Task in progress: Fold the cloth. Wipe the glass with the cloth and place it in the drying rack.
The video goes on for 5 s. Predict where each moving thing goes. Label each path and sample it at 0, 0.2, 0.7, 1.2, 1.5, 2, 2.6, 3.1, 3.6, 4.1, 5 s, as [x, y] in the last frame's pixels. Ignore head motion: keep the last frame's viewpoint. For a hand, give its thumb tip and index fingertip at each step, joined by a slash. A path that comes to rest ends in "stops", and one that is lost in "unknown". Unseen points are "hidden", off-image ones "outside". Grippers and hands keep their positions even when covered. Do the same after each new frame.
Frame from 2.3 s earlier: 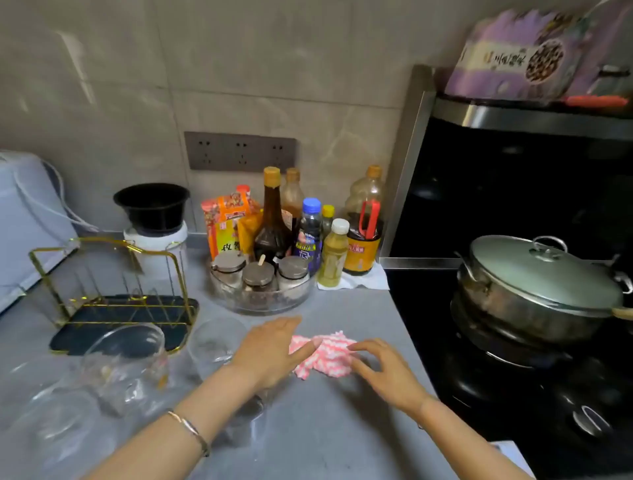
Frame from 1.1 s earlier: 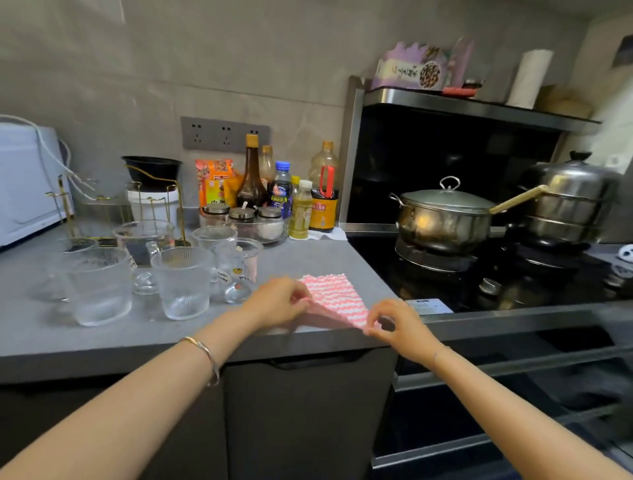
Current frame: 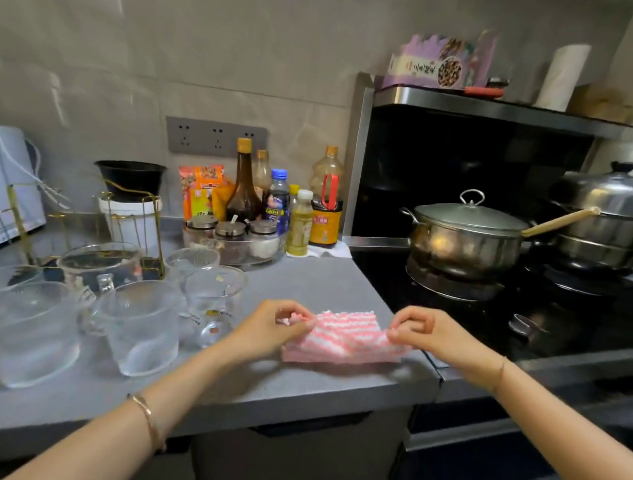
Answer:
pink and white striped cloth: [344, 337] [340, 348] [335, 328] [332, 330] [337, 334] [332, 350] [352, 335] [350, 336] [351, 335] [341, 334] [217, 290]
left hand: [315, 323]/[317, 325] [304, 336]/[307, 340] [297, 296]/[301, 297] [307, 327]/[308, 333] [301, 330]/[310, 333] [318, 401]/[320, 363] [331, 312]/[330, 314] [330, 312]/[328, 304] [346, 353]/[343, 350] [336, 300]/[326, 319] [141, 295]/[89, 252]
right hand: [387, 335]/[386, 333] [384, 358]/[387, 357] [363, 303]/[365, 303] [362, 333]/[352, 339] [325, 360]/[319, 349] [336, 383]/[335, 383] [380, 319]/[375, 326] [373, 319]/[378, 317] [364, 367]/[359, 345] [350, 326]/[340, 321] [227, 273]/[210, 270]

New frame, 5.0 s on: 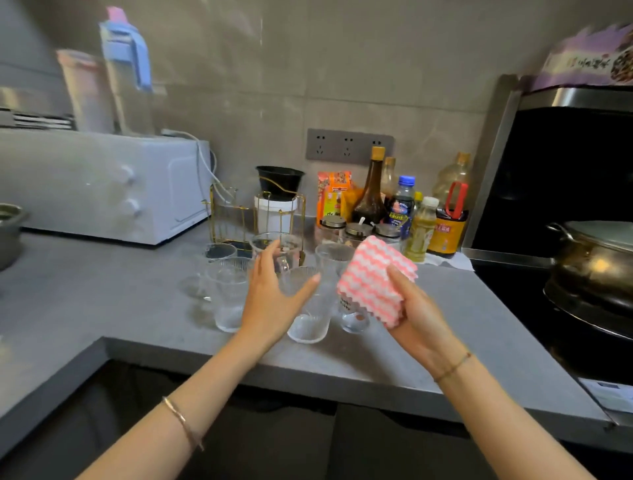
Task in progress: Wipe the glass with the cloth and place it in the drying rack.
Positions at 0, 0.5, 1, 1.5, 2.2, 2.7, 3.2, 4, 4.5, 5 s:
pink and white striped cloth: [375, 280] [368, 281] [407, 294] [464, 213] [397, 243] [393, 240] [423, 186] [414, 190] [417, 202] [392, 256]
ribbed clear glass mug: [309, 306] [308, 297] [313, 290] [390, 237] [391, 209] [387, 208] [389, 235] [381, 230] [385, 230] [388, 213]
left hand: [318, 275]/[280, 238] [331, 323]/[283, 287] [341, 308]/[295, 274] [384, 240]/[385, 234] [363, 198]/[396, 221] [365, 201]/[372, 209] [364, 217]/[381, 210] [360, 214]/[401, 213] [368, 213]/[404, 215] [352, 205]/[420, 232]
right hand: [384, 267]/[370, 263] [382, 268]/[362, 264] [428, 279]/[405, 272] [497, 198]/[459, 179] [386, 273]/[376, 230] [384, 272]/[371, 227] [427, 202]/[436, 157] [401, 220]/[391, 174] [414, 224]/[394, 190] [382, 285]/[361, 249]

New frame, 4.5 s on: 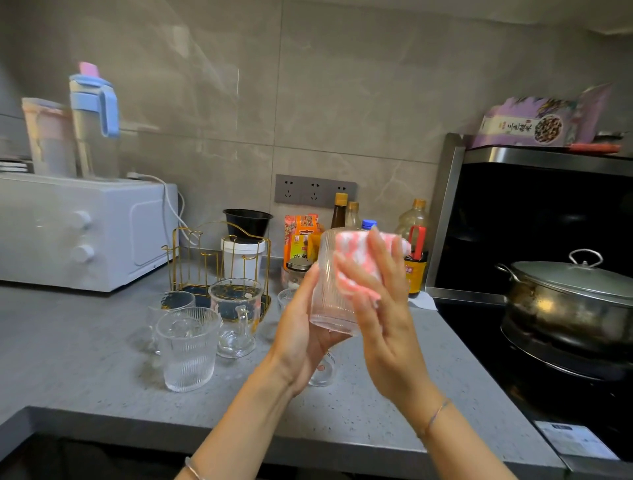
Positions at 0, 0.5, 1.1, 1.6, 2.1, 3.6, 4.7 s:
pink and white striped cloth: [362, 259] [341, 312] [358, 251] [338, 283] [339, 287] [355, 245] [341, 281]
ribbed clear glass mug: [338, 283] [339, 268] [334, 287] [335, 275] [332, 279] [331, 297] [320, 286]
left hand: [322, 266]/[357, 267] [306, 259]/[370, 285] [321, 267]/[353, 266] [314, 267]/[358, 278] [322, 269]/[365, 279] [313, 269]/[354, 279] [303, 261]/[359, 276]
right hand: [359, 281]/[341, 247] [332, 342]/[311, 305] [354, 278]/[339, 239] [332, 312]/[310, 275] [333, 318]/[319, 277] [350, 263]/[357, 218] [338, 309]/[329, 263]

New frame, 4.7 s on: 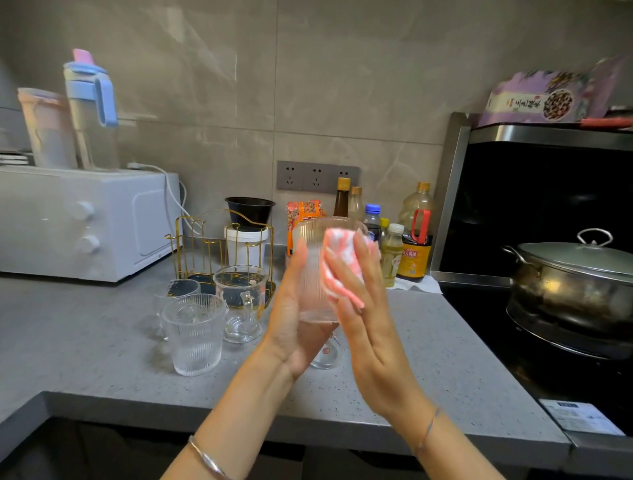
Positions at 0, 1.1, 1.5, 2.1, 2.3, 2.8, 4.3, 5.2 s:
pink and white striped cloth: [343, 262] [335, 305] [358, 247] [336, 295] [344, 280] [342, 275] [370, 228] [370, 236]
ribbed clear glass mug: [322, 269] [325, 255] [331, 280] [327, 255] [332, 267] [328, 263] [341, 280] [337, 280]
left hand: [305, 244]/[362, 258] [292, 231]/[370, 273] [312, 246]/[363, 257] [296, 234]/[361, 265] [309, 244]/[363, 260] [311, 239]/[368, 260] [330, 253]/[371, 262] [327, 255]/[367, 264]
right hand: [341, 291]/[331, 244] [329, 337]/[311, 292] [358, 268]/[347, 222] [330, 328]/[321, 279] [332, 309]/[319, 270] [333, 309]/[323, 267] [364, 250]/[365, 202] [354, 259]/[362, 209]

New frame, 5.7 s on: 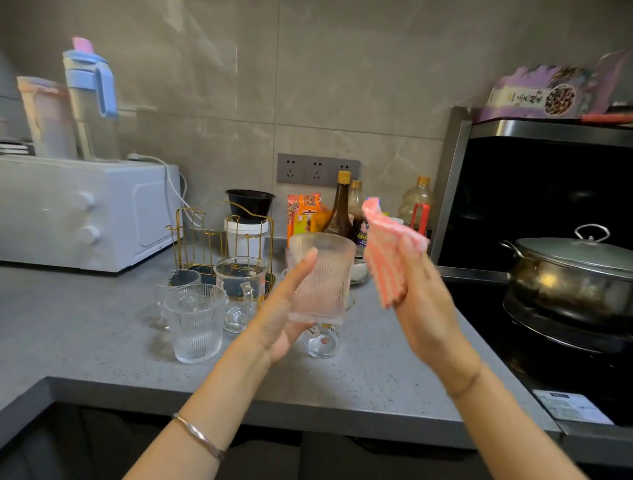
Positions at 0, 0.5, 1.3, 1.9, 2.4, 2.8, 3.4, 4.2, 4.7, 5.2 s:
pink and white striped cloth: [390, 251] [350, 287] [351, 287] [352, 290] [354, 290] [349, 292] [360, 297] [359, 301] [351, 295] [361, 295]
ribbed clear glass mug: [320, 278] [332, 302] [340, 294] [345, 294] [347, 294] [343, 291] [349, 297] [351, 301] [346, 298] [353, 294]
left hand: [321, 261]/[333, 263] [343, 284]/[353, 287] [332, 255]/[329, 270] [321, 252]/[332, 275] [320, 259]/[330, 269] [319, 250]/[350, 280] [335, 280]/[330, 263] [339, 287]/[335, 263] [325, 259]/[331, 268] [340, 278]/[334, 246]
right hand: [396, 237]/[365, 218] [330, 280]/[330, 298] [326, 290]/[322, 280] [332, 288]/[329, 287] [334, 284]/[319, 278] [331, 311]/[327, 289] [339, 286]/[330, 290] [346, 285]/[332, 285] [324, 314]/[324, 284] [350, 285]/[335, 274]

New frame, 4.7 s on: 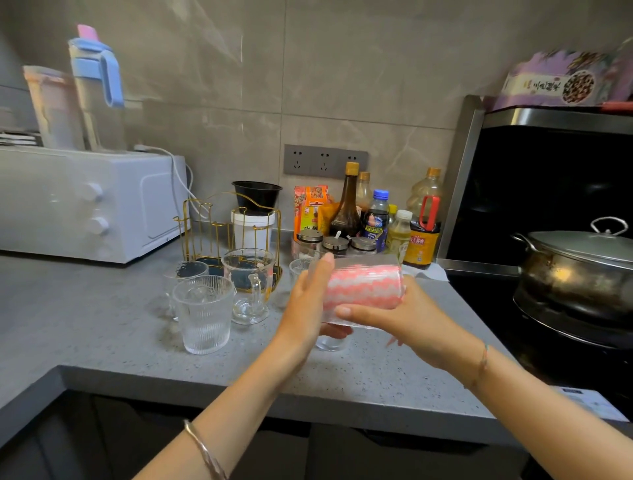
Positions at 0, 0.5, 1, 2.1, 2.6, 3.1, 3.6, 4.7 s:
pink and white striped cloth: [363, 287] [374, 286] [365, 279] [365, 298] [357, 286] [371, 291] [375, 284] [362, 252]
ribbed clear glass mug: [356, 290] [366, 285] [356, 285] [355, 294] [353, 285] [361, 289] [354, 310] [331, 260]
left hand: [335, 250]/[341, 259] [353, 269]/[345, 237] [333, 247]/[339, 257] [334, 276]/[334, 254] [317, 245]/[342, 262] [342, 283]/[340, 246] [344, 261]/[375, 294] [314, 219]/[370, 243]
right hand: [336, 305]/[335, 276] [363, 276]/[347, 265] [339, 295]/[334, 265] [351, 268]/[334, 271] [336, 295]/[339, 273] [368, 262]/[351, 271] [358, 299]/[352, 275] [356, 267]/[350, 222]

